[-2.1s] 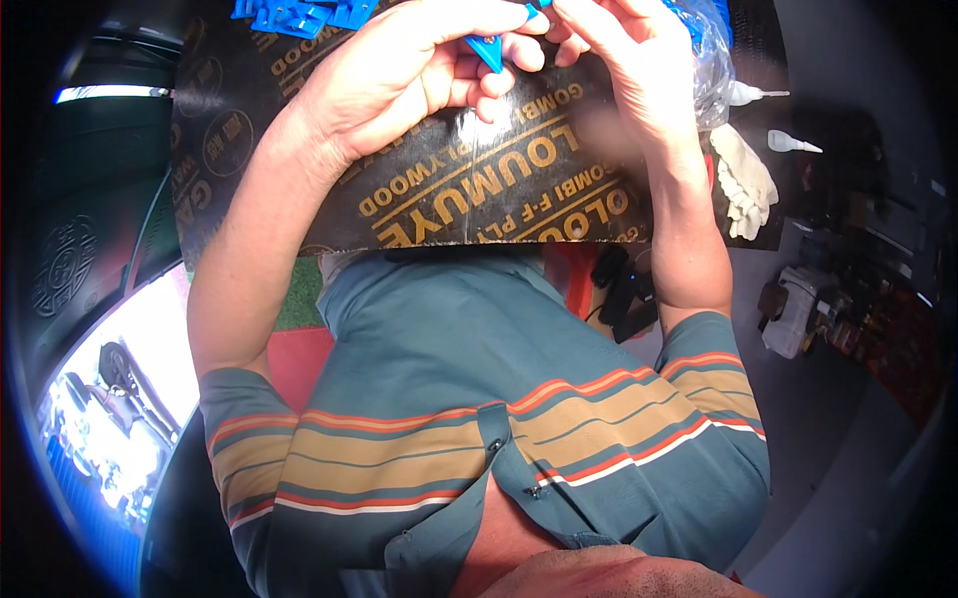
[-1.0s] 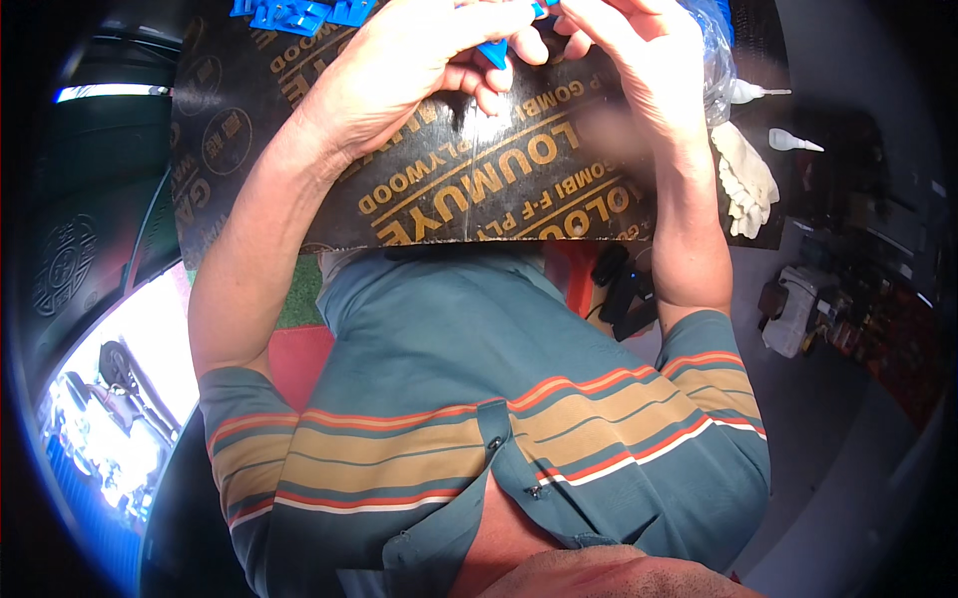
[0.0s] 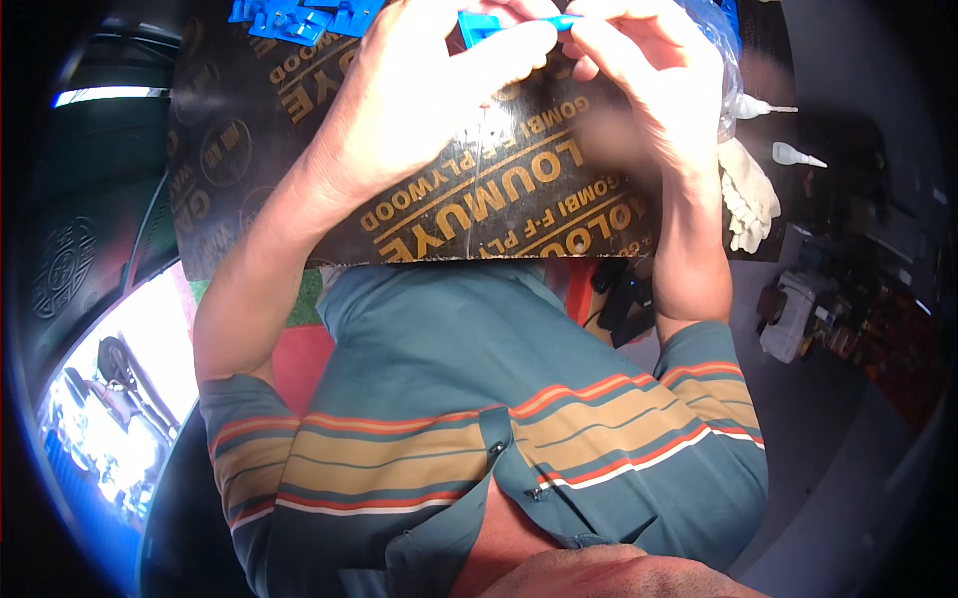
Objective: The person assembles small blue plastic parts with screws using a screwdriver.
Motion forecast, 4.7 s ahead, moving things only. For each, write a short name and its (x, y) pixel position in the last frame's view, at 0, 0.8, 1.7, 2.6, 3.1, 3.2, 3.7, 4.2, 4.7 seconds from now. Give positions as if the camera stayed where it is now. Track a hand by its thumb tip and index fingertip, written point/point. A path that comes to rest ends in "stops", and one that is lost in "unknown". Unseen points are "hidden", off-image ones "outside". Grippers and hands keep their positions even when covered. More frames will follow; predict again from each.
left hand: (533, 34)/(540, 21) (550, 45)/(550, 4) (539, 49)/(544, 6) (544, 45)/(545, 12) (548, 46)/(549, 12) (546, 45)/(548, 10) (548, 47)/(562, 4) (529, 32)/outside (543, 31)/outside
right hand: (576, 29)/(577, 13) (588, 42)/(597, 17) (588, 42)/(596, 16) (587, 41)/(592, 18) (584, 43)/(592, 18) (584, 42)/(593, 17) (590, 35)/(591, 12) (583, 27)/outside (583, 30)/outside

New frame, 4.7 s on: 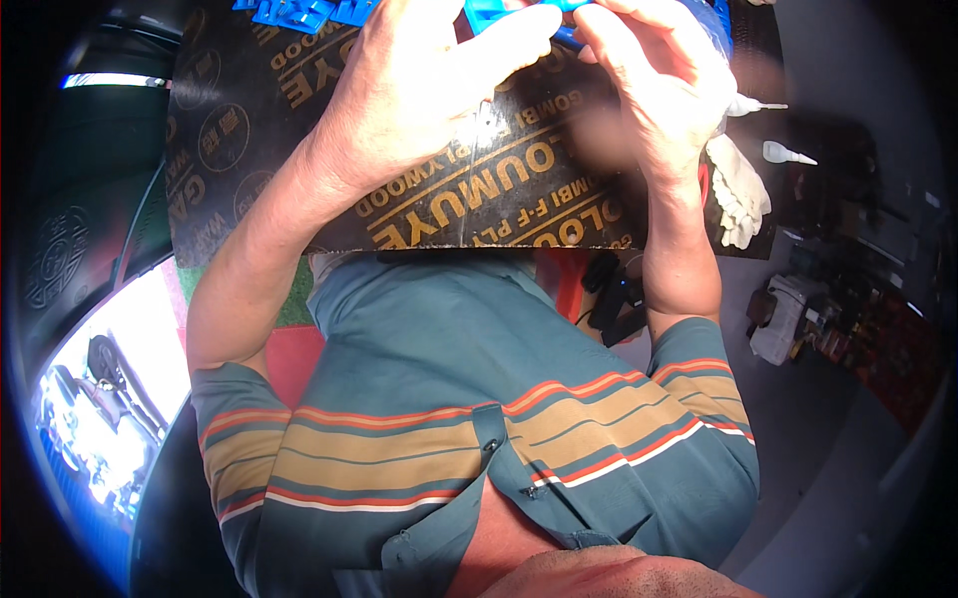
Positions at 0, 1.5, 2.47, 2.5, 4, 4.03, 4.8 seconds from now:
blue plastic base with hinged lever: (493, 12) (497, 10) (495, 9) (496, 10) (499, 12) (499, 13) (512, 16)

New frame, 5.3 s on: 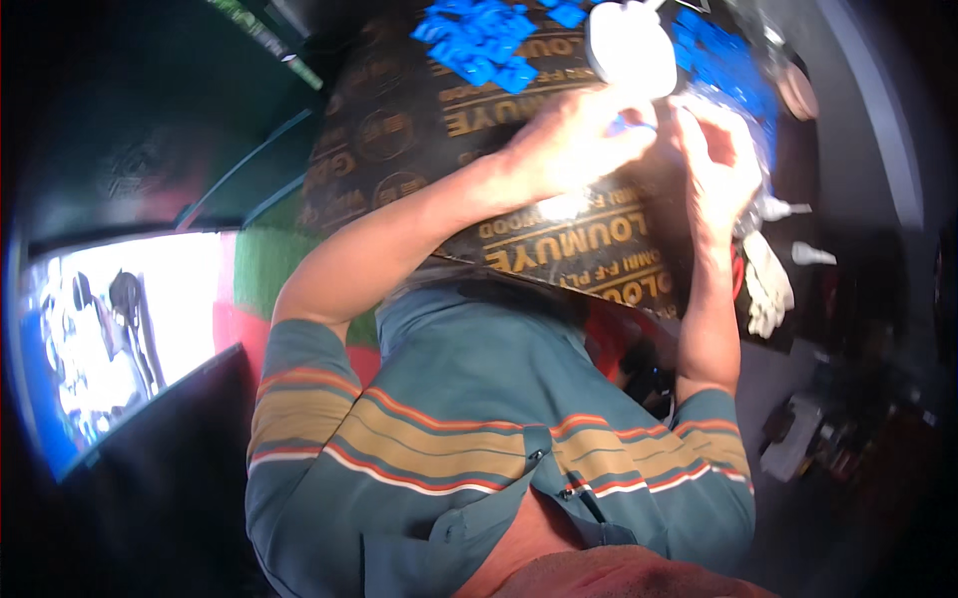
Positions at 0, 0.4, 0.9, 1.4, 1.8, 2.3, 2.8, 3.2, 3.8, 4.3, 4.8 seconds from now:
blue plastic base with hinged lever: (617, 129) (584, 111) (575, 119) (585, 125) (580, 131) (598, 123) (624, 114) (635, 111) (629, 114) (626, 112) (611, 113)
left hand: (642, 138)/(641, 122) (619, 119)/(610, 115) (607, 130)/(599, 127) (606, 134)/(611, 125) (604, 132)/(606, 123) (598, 95)/(610, 98) (598, 98)/(611, 101) (601, 95)/(622, 99) (602, 99)/(619, 91) (606, 108)/(611, 97) (594, 111)/(597, 99)
right hand: (675, 114)/(687, 100) (773, 133)/(774, 121) (730, 135)/(733, 130) (737, 140)/(743, 138) (727, 146)/(728, 137) (624, 158)/(623, 128) (609, 136)/(609, 99) (622, 132)/(623, 92) (619, 142)/(642, 92) (615, 140)/(640, 96) (609, 136)/(622, 94)

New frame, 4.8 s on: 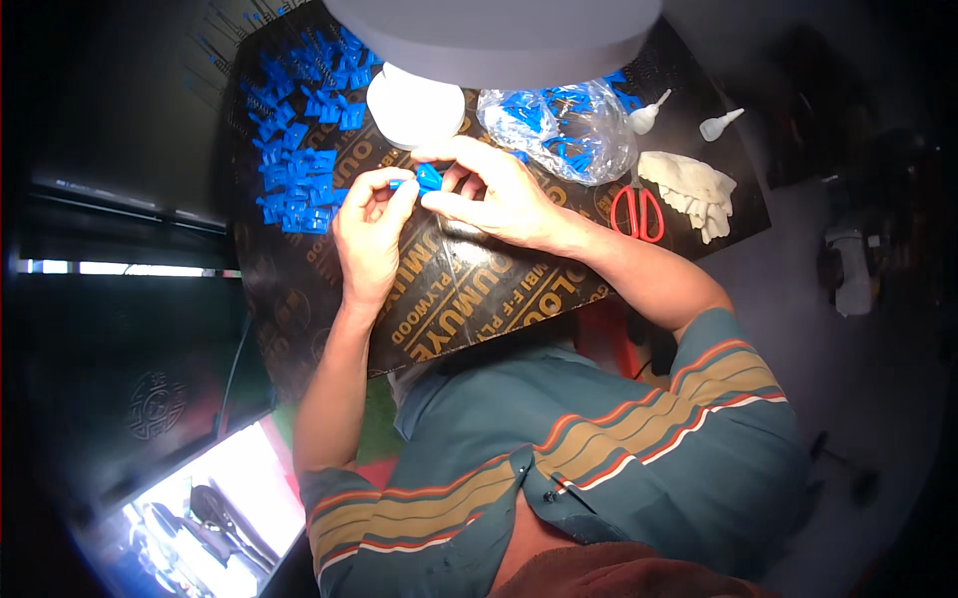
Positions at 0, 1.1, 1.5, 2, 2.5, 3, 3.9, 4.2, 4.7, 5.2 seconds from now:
blue plastic base with hinged lever: (425, 179) (441, 177) (433, 194) (440, 196) (432, 210) (435, 202) (440, 195) (411, 209) (422, 210) (441, 207)
left hand: (413, 188)/(410, 175) (424, 189)/(418, 173) (418, 186)/(417, 170) (411, 181)/(430, 170) (414, 184)/(433, 179) (422, 191)/(423, 181) (420, 194)/(417, 181) (395, 203)/(392, 194) (408, 202)/(404, 193) (428, 212)/(425, 194)
right hand: (432, 202)/(421, 158) (437, 199)/(422, 164) (440, 196)/(426, 187) (451, 177)/(431, 204) (439, 194)/(434, 214) (436, 212)/(428, 194) (434, 215)/(431, 185) (440, 199)/(437, 169) (441, 205)/(432, 188) (452, 190)/(443, 185)

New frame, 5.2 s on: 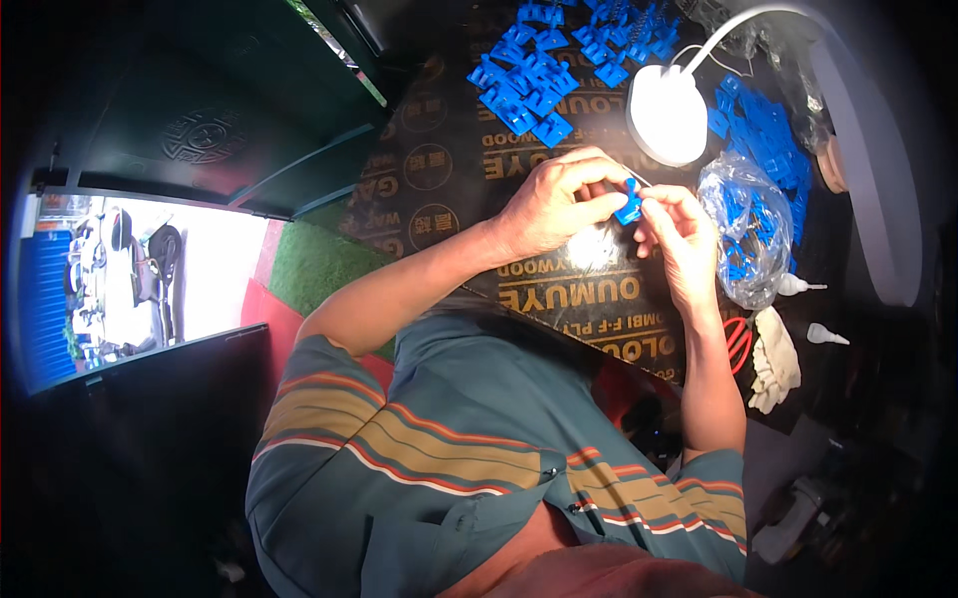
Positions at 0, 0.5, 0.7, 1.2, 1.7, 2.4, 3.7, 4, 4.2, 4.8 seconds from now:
blue plastic base with hinged lever: (629, 208) (631, 212) (639, 212) (636, 201) (616, 203) (604, 202) (625, 194) (622, 191) (617, 188) (603, 184)
left hand: (620, 203)/(629, 188) (625, 206)/(624, 194) (630, 205)/(627, 191) (624, 206)/(617, 190) (620, 222)/(631, 190) (606, 212)/(615, 195) (624, 222)/(623, 183) (627, 223)/(627, 183) (624, 218)/(626, 175) (603, 195)/(613, 172)
right hand: (647, 205)/(641, 194) (642, 207)/(637, 192) (651, 204)/(645, 191) (651, 209)/(653, 191) (638, 212)/(644, 202) (626, 213)/(629, 204) (649, 199)/(644, 184) (653, 195)/(644, 179) (653, 195)/(645, 177) (623, 205)/(627, 194)

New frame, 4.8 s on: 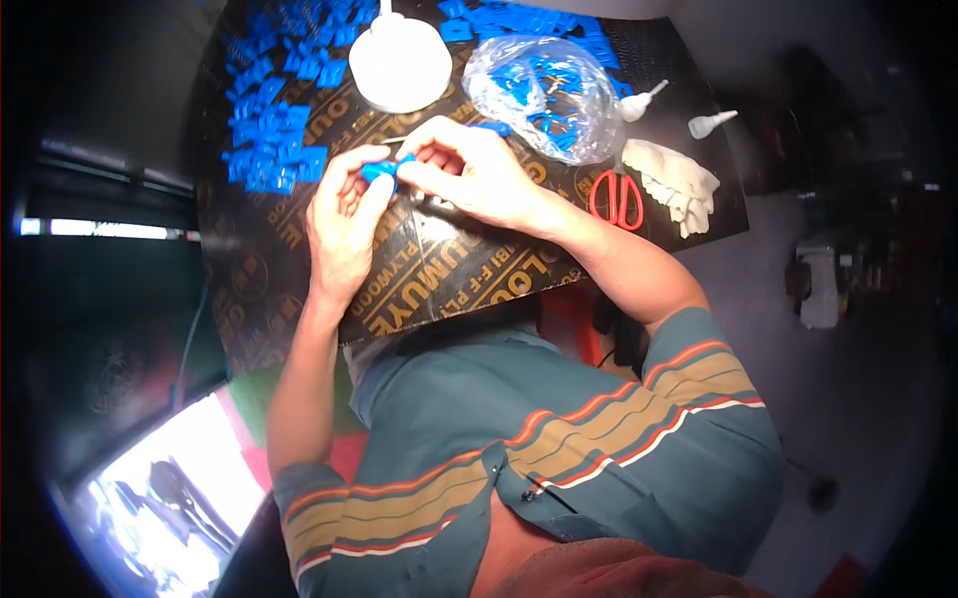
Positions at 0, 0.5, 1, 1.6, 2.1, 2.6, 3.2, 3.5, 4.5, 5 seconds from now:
blue plastic base with hinged lever: (380, 172) (383, 162) (392, 142) (416, 147) (417, 137) (413, 168) (400, 165) (398, 168) (410, 162) (412, 156)
left hand: (387, 180)/(383, 153) (387, 168)/(388, 144) (406, 152)/(404, 128) (435, 168)/(411, 149) (421, 156)/(408, 125) (396, 153)/(391, 130) (412, 177)/(399, 137) (414, 181)/(398, 152) (421, 178)/(401, 151) (422, 181)/(405, 145)
right hand: (408, 174)/(409, 160) (415, 165)/(416, 152) (421, 152)/(420, 138) (440, 158)/(431, 143) (438, 155)/(432, 139) (419, 168)/(421, 153) (416, 161)/(415, 155) (416, 162)/(417, 162) (428, 153)/(424, 156) (430, 143)/(413, 160)

